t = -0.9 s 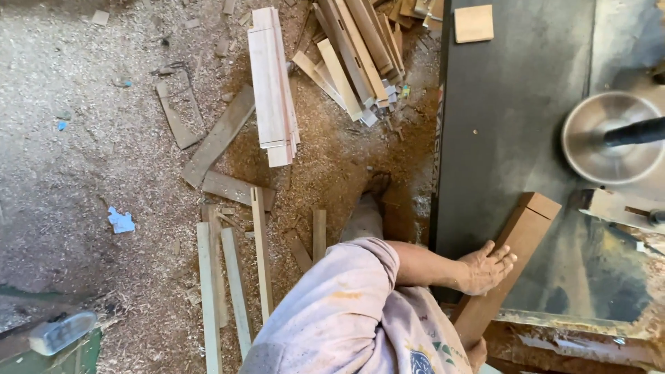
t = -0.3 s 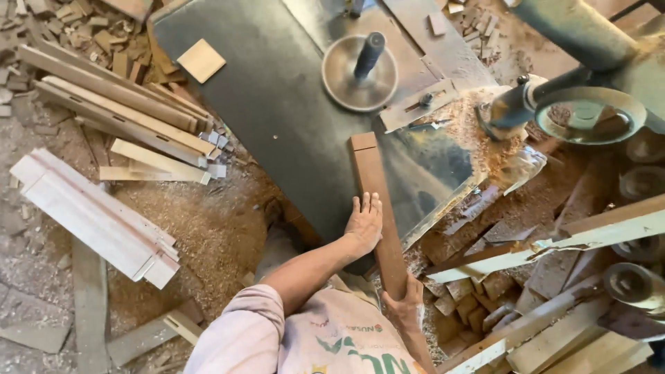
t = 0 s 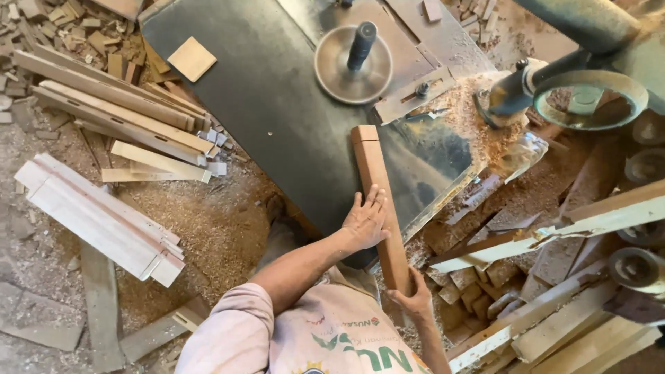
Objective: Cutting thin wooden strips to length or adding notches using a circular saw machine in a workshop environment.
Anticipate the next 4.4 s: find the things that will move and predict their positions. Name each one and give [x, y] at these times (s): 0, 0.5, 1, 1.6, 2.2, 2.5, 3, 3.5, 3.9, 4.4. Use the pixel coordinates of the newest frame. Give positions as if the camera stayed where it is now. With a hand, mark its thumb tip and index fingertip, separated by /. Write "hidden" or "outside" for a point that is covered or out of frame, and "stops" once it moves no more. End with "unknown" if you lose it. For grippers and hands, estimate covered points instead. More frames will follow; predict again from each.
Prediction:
reddish-brown notched wooden strip: [383, 213] [394, 237] [396, 235] [407, 259] [406, 261] [404, 258] [397, 257] [396, 256] [395, 257] [406, 259]
left hand: [389, 232]/[387, 197] [375, 237]/[385, 203] [388, 211]/[388, 181] [376, 243]/[385, 215] [405, 332]/[402, 325] [413, 268]/[418, 240] [392, 278]/[401, 255] [392, 275]/[398, 255] [389, 275]/[392, 262] [390, 281]/[405, 257]
right hand: [389, 290]/[408, 266] [415, 274]/[408, 284] [387, 308]/[414, 277] [420, 311]/[382, 317] [414, 318]/[387, 317] [400, 317]/[379, 310] [392, 314]/[384, 299] [390, 313]/[383, 295] [389, 313]/[379, 297] [417, 311]/[380, 312]

